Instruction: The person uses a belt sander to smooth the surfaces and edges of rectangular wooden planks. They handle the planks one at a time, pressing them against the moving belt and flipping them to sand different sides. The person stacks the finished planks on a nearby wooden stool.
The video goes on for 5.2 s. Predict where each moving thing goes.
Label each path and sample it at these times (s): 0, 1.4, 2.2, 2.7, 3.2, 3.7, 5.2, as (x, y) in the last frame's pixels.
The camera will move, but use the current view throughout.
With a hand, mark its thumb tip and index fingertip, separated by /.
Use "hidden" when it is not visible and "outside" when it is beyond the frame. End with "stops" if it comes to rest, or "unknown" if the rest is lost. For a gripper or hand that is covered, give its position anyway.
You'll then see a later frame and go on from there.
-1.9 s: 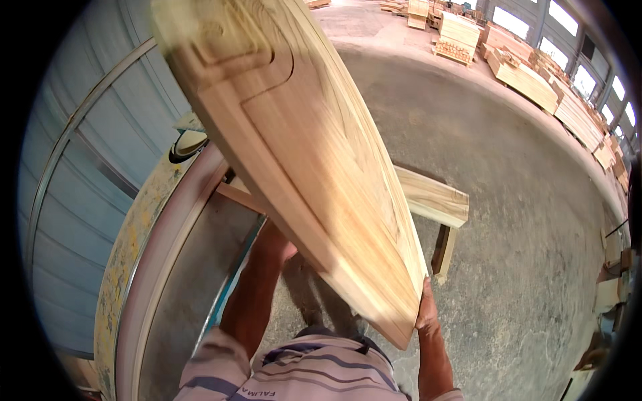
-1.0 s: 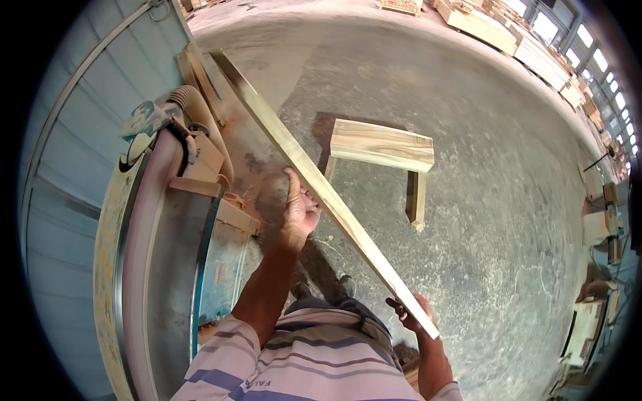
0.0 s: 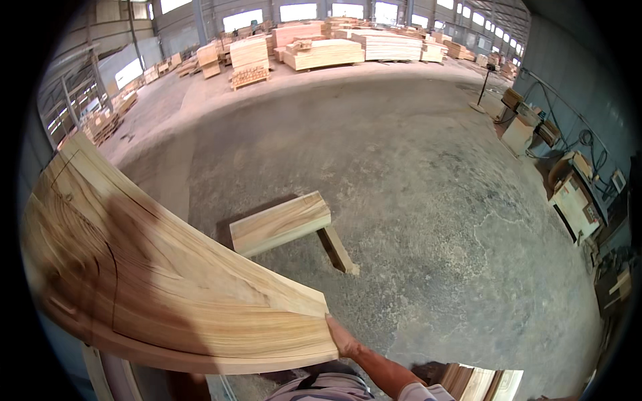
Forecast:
pale wooden plank with carved corner motif: (171, 291) (255, 211) (290, 188) (282, 192) (283, 201) (292, 214) (288, 229)
left hand: (155, 269)/(169, 248) (153, 220)/(149, 207) (196, 210)/(191, 197) (203, 210)/(200, 209) (198, 227)/(198, 229) (213, 238)/(213, 244) (246, 244)/(242, 251)
right hand: (331, 317)/(316, 326) (370, 238)/(364, 251) (370, 178)/(367, 187) (357, 175)/(359, 184) (354, 180)/(356, 188) (355, 191)/(357, 195) (343, 202)/(347, 206)

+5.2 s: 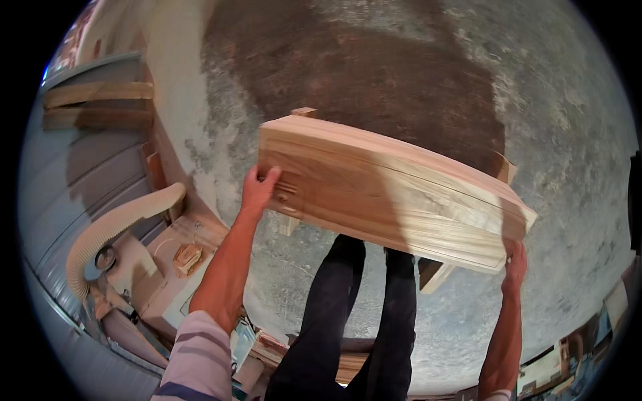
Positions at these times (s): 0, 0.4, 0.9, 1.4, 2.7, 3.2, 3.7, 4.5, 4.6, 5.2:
pale wooden plank with carved corner motif: (386, 200) (417, 203) (414, 196) (392, 200) (449, 212) (408, 198) (381, 187) (385, 200) stops
left hand: (274, 172)/(264, 170) (254, 168)/(249, 164) (249, 166)/(248, 166) (268, 151)/(251, 128) (433, 184)/(441, 152) (282, 196)/(249, 182) (276, 189)/(266, 185) (312, 290)/(306, 263) (310, 294)/(304, 267) (277, 316)/(280, 304)
right hand: (515, 243)/(511, 237) (506, 227)/(500, 225) (500, 229)/(496, 230) (490, 260)/(492, 261) (427, 243)/(411, 245) (506, 244)/(506, 241) (507, 231)/(499, 229) (492, 302)/(480, 312) (492, 304)/(479, 314) (529, 290)/(515, 290)

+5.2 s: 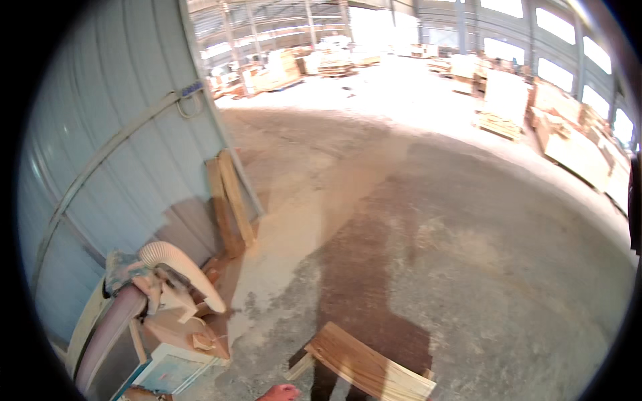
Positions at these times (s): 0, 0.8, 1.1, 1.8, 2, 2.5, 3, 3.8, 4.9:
left hand: (294, 390)/(295, 389) (298, 388)/(303, 373) (272, 385)/(267, 375) outside outside outside outside outside unknown
right hand: outside (286, 374)/(276, 368) (252, 390)/(244, 384) outside outside outside outside outside unknown

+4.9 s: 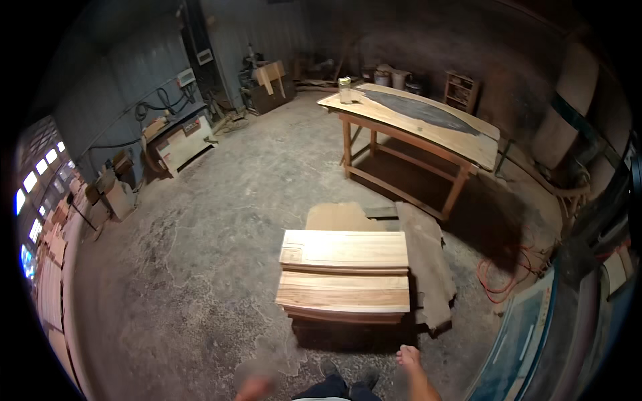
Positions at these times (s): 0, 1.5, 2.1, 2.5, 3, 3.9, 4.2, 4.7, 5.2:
reddish-grained wooden plank with carved corner motif: (343, 292) (342, 301) (338, 306) (329, 305) (302, 328) (260, 393) outside outside outside
left hand: (267, 376)/(269, 378) (296, 393)/(297, 398) (312, 366)/(311, 371) (320, 314)/(322, 316) (322, 342)/(321, 342) outside outside outside outside
right hand: (403, 345)/(399, 350) (411, 316)/(413, 319) (406, 330)/(406, 338) (408, 338)/(407, 346) (417, 331)/(413, 340) (267, 351)/(257, 341) outside/(218, 391) outside (227, 351)/(232, 357)

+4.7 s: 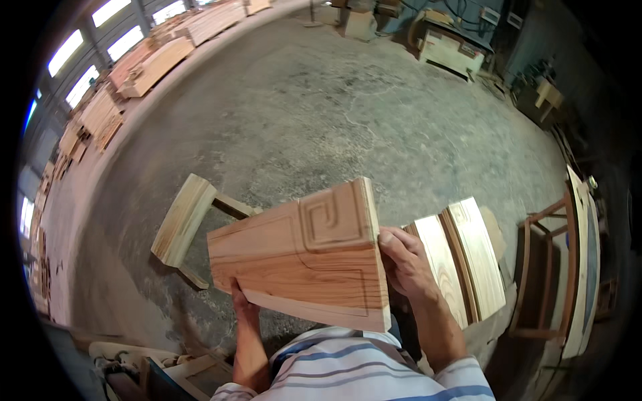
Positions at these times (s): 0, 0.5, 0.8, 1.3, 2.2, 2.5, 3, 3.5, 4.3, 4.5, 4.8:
reddish-grained wooden plank with carved corner motif: (299, 259) (262, 239) (212, 246) (222, 325) outside outside outside outside outside outside outside
left hand: (231, 278)/(244, 268) (219, 269)/(220, 266) (184, 298)/(191, 270) (226, 381)/(210, 352) outside outside outside outside outside outside outside
right hand: (386, 238)/(369, 233) (396, 207)/(385, 213) (360, 172)/(347, 173) (309, 155)/(300, 159) (197, 289)/(192, 289) (175, 348)/(179, 345) outside/(197, 396) (183, 393)/(180, 389) (175, 396)/(178, 392) stops

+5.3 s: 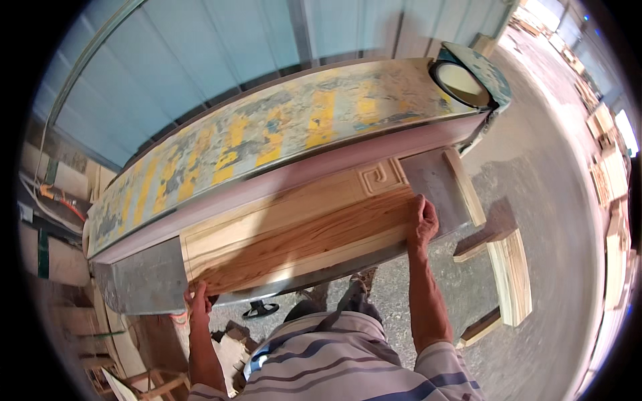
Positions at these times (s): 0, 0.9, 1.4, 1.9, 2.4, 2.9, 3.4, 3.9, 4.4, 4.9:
reddish-grained wooden plank with carved corner motif: (303, 231) (280, 229) (315, 227) (305, 231) (295, 232) (301, 231) (312, 226) (321, 224) stops
left hand: (202, 282)/(191, 283) (179, 281)/(183, 288) (206, 280)/(192, 280) (215, 279)/(202, 282) (190, 282)/(180, 282) (212, 279)/(200, 282) (221, 279)/(208, 280) (216, 280)/(203, 281) (218, 280)/(207, 282) (226, 280)/(213, 282)
right hand: (421, 199)/(418, 200) (383, 211)/(385, 210) (427, 198)/(422, 201) (440, 195)/(432, 196) (404, 207)/(402, 207) (437, 191)/(428, 196) (446, 193)/(437, 193) (449, 190)/(439, 192) (450, 192)/(442, 194) (459, 187)/(450, 189)

